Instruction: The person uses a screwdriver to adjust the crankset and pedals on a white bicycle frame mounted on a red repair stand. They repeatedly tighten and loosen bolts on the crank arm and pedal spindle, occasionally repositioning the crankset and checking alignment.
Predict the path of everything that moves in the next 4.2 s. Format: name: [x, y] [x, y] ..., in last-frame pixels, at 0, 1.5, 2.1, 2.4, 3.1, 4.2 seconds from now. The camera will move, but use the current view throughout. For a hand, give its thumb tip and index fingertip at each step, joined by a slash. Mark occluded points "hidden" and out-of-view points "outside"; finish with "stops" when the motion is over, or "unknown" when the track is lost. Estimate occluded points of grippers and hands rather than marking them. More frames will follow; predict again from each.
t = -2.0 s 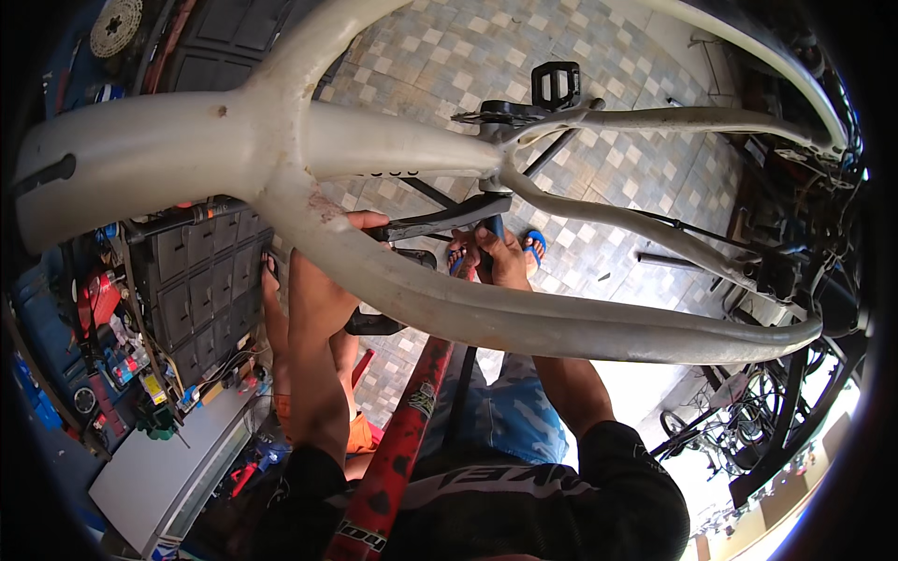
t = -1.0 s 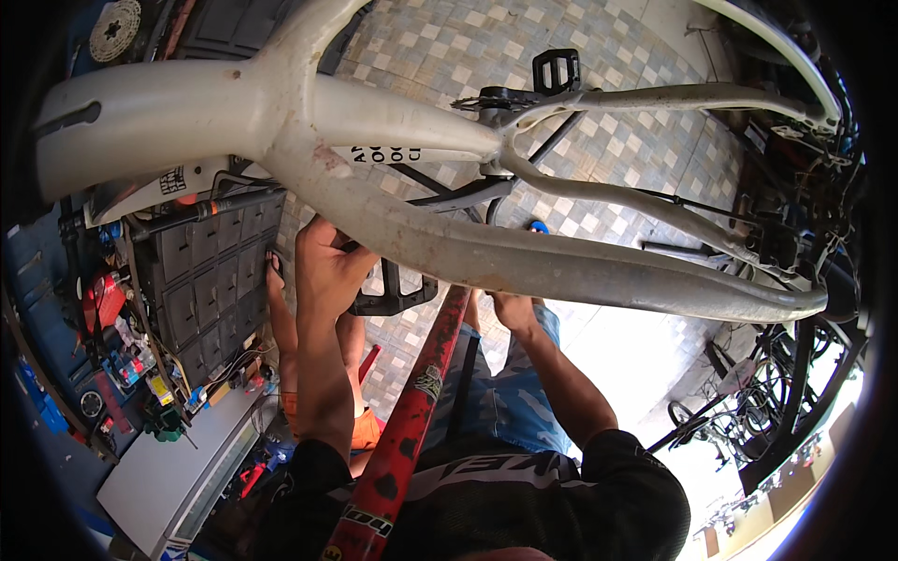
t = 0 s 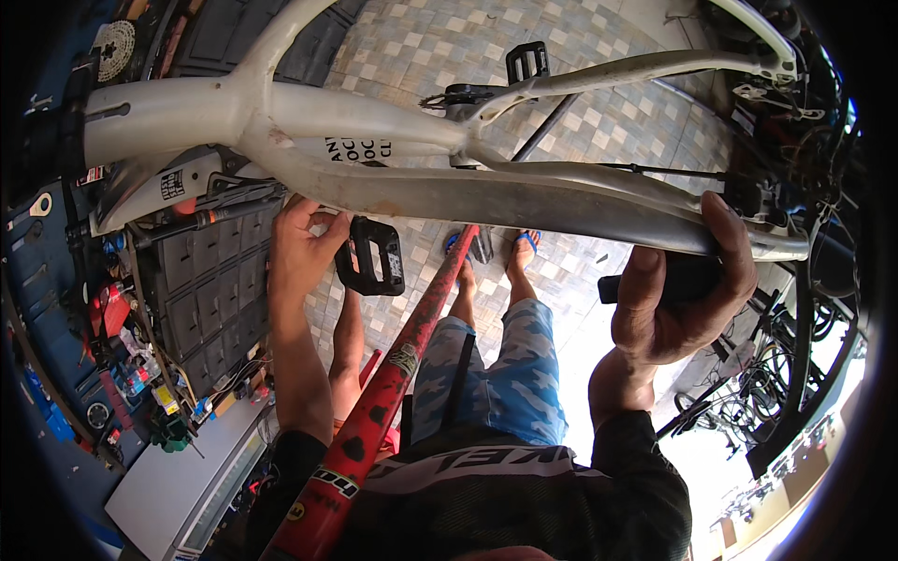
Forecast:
blue T-handle hex driver: [671, 278] [680, 277] [682, 275] [682, 275] [665, 287] [596, 224]
black crankset with platform pedals: [369, 254] [446, 266] [449, 263] [448, 265] [441, 209] [432, 243]
left hand: [345, 213]/[345, 190] [431, 220]/[424, 195] [435, 216]/[429, 190] [435, 222]/[428, 198] [431, 228]/[427, 197] [415, 244]/[416, 211]
right hand: [644, 249]/[723, 203] [648, 258]/[704, 198] [643, 253]/[707, 194] [646, 257]/[704, 196] [604, 294]/[668, 222] [569, 207]/[570, 201]

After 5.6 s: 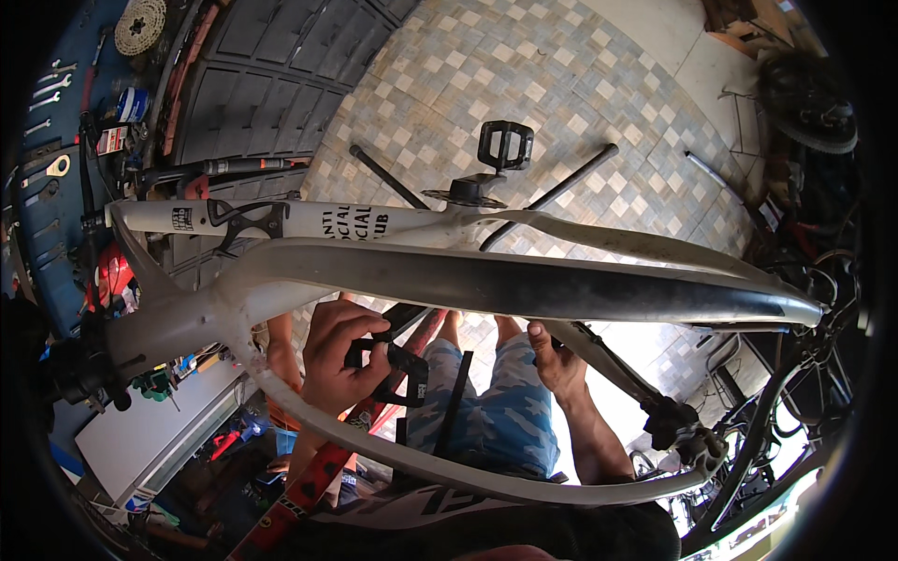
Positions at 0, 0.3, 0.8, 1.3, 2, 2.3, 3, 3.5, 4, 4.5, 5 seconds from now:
blue T-handle hex driver: [553, 344] [554, 338] [557, 332] [560, 318] hidden hidden hidden hidden hidden hidden hidden
black crankset with platform pedals: [391, 351] [390, 346] [399, 341] [411, 334] [407, 364] [410, 363] [410, 360] stops
left hand: [380, 343]/[382, 323] [377, 337]/[380, 318] [402, 335]/[386, 311] [393, 329]/[396, 307] [398, 328]/[396, 309] [398, 327]/[394, 306] [401, 326]/[396, 303] [400, 325]/[396, 300] stops
right hand: [530, 326]/[533, 310] [531, 324]/[531, 309] [532, 313]/[543, 309] [532, 299]/[541, 294] [544, 287]/[544, 265] [540, 281]/[545, 285] [535, 284]/[547, 273] [547, 283]/[544, 261] [531, 289]/[543, 279] stops

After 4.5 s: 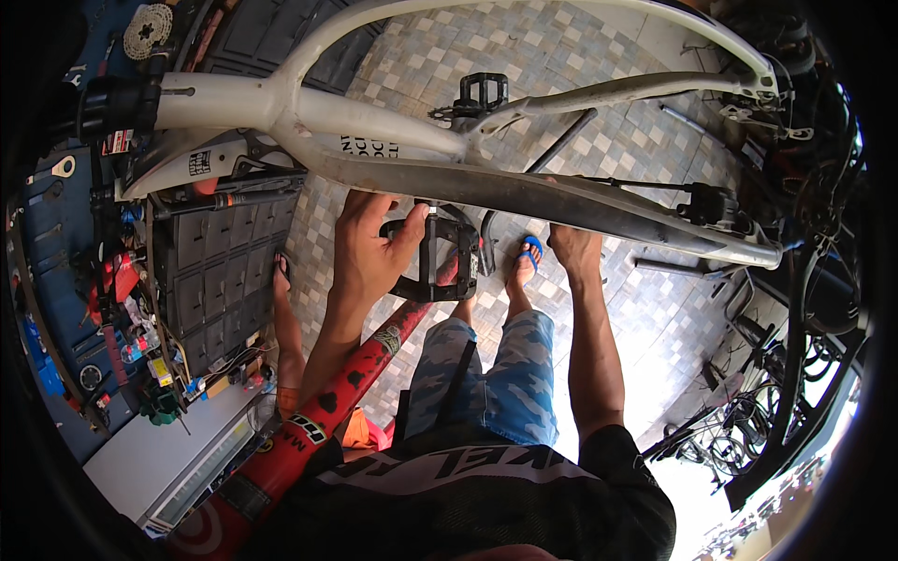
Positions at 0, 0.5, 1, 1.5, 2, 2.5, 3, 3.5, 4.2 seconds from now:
black crankset with platform pedals: [434, 254] [432, 252] [430, 250] [408, 251] [409, 249] [416, 252] [419, 252] stops
left hand: [421, 213]/[411, 191] [422, 210]/[410, 190] [419, 210]/[412, 191] [394, 208]/[388, 190] [393, 205]/[391, 189] [400, 207]/[396, 193] [403, 208]/[397, 195] [405, 207]/[402, 194] [410, 206]/[405, 191]

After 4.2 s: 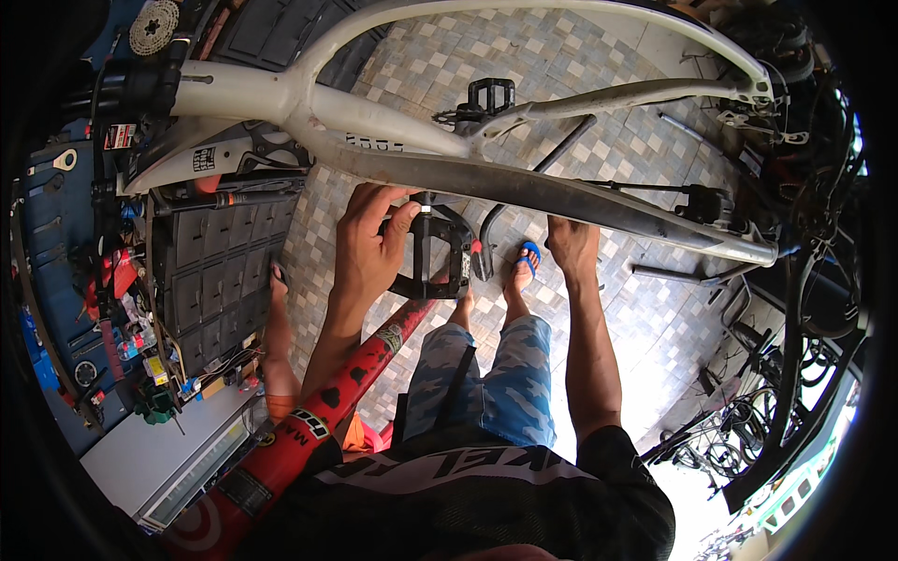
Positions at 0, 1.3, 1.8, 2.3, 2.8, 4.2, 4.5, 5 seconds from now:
blue T-handle hex driver: hidden hidden hidden [566, 214] [568, 221] [566, 222] [564, 217] [562, 279]
black crankset with platform pedals: [428, 251] [428, 252] [434, 254] [412, 207] [404, 208] [381, 206] [386, 205] [375, 253]
left hand: [414, 205]/[410, 191] [413, 208]/[407, 197] [438, 221]/[416, 189] [410, 208]/[387, 202] [401, 208]/[381, 206] [364, 207]/[352, 198] [381, 206]/[365, 193] [366, 209]/[360, 191]

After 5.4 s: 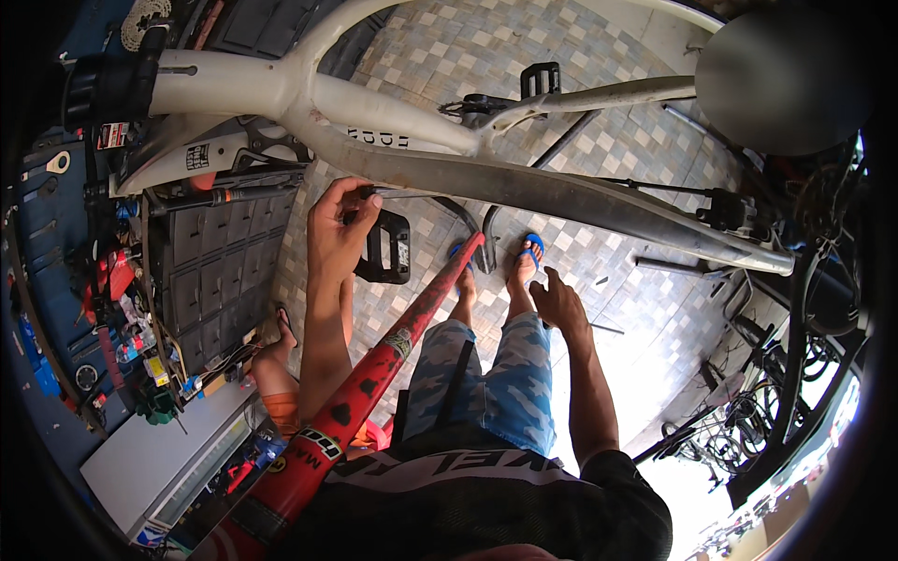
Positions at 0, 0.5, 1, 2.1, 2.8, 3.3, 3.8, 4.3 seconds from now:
blue T-handle hex driver: [564, 318] [572, 303] [588, 266] [514, 95] [534, 80] [546, 93] [561, 100] [542, 103]
black crankset with platform pedals: [380, 244] [378, 224] [385, 236] hidden [469, 223] [471, 227] [486, 233] [484, 233]
left hand: [375, 197]/[370, 184] [370, 183]/[372, 194] [371, 169]/[392, 208] [480, 161]/[462, 142] [463, 181]/[468, 162] [471, 182]/[465, 167] [483, 183]/[476, 166] [483, 184]/[473, 168]
right hand: [535, 283]/[547, 269] [580, 270]/[549, 277] [559, 282]/[553, 272] [460, 106]/[495, 111] [477, 71]/[523, 34] [490, 76]/[529, 96] [497, 79]/[542, 101] [477, 79]/[524, 106]

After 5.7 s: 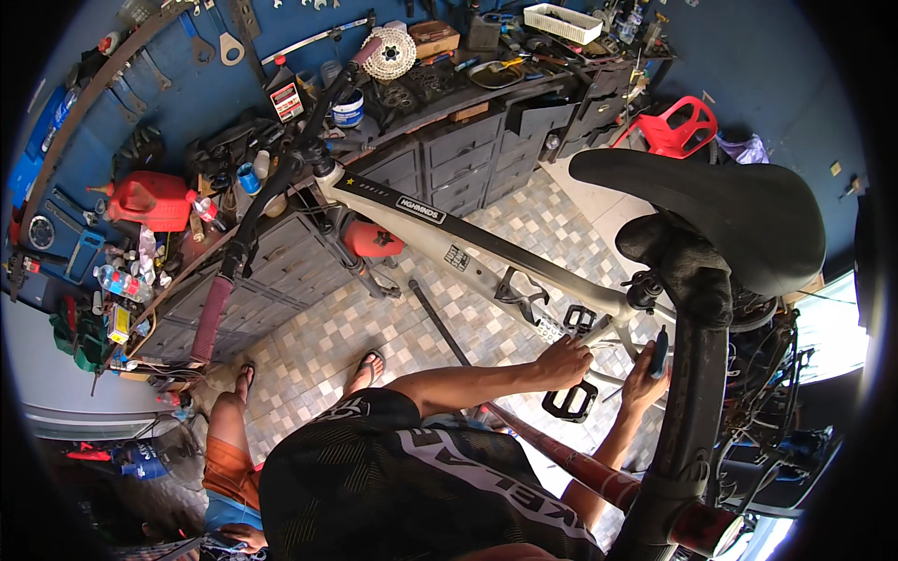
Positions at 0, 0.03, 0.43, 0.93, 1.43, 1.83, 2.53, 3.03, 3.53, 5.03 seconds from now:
blue T-handle hex driver: [659, 355] [660, 355] [660, 352] [657, 348] [659, 349] [658, 349] [657, 348] [658, 350] [660, 348] [606, 427]
black crankset with platform pedals: [570, 397] [570, 397] [569, 395] [566, 391] [568, 392] [568, 392] [568, 391] [568, 390] [569, 391] [509, 355]
left hand: [579, 373]/[581, 362] [580, 373]/[581, 362] [579, 370]/[582, 357] [577, 369]/[580, 357] [578, 370]/[580, 357] [578, 369]/[581, 356] [577, 368]/[581, 356] [577, 368]/[580, 355] [576, 367]/[580, 354] [524, 349]/[518, 338]
right hand: [651, 343]/[647, 350] [651, 343]/[648, 350] [652, 340]/[650, 344] [650, 339]/[649, 341] [648, 342]/[649, 346] [646, 341]/[650, 344] [645, 342]/[654, 338] [646, 342]/[652, 341] [646, 340]/[650, 341] [601, 431]/[598, 432]

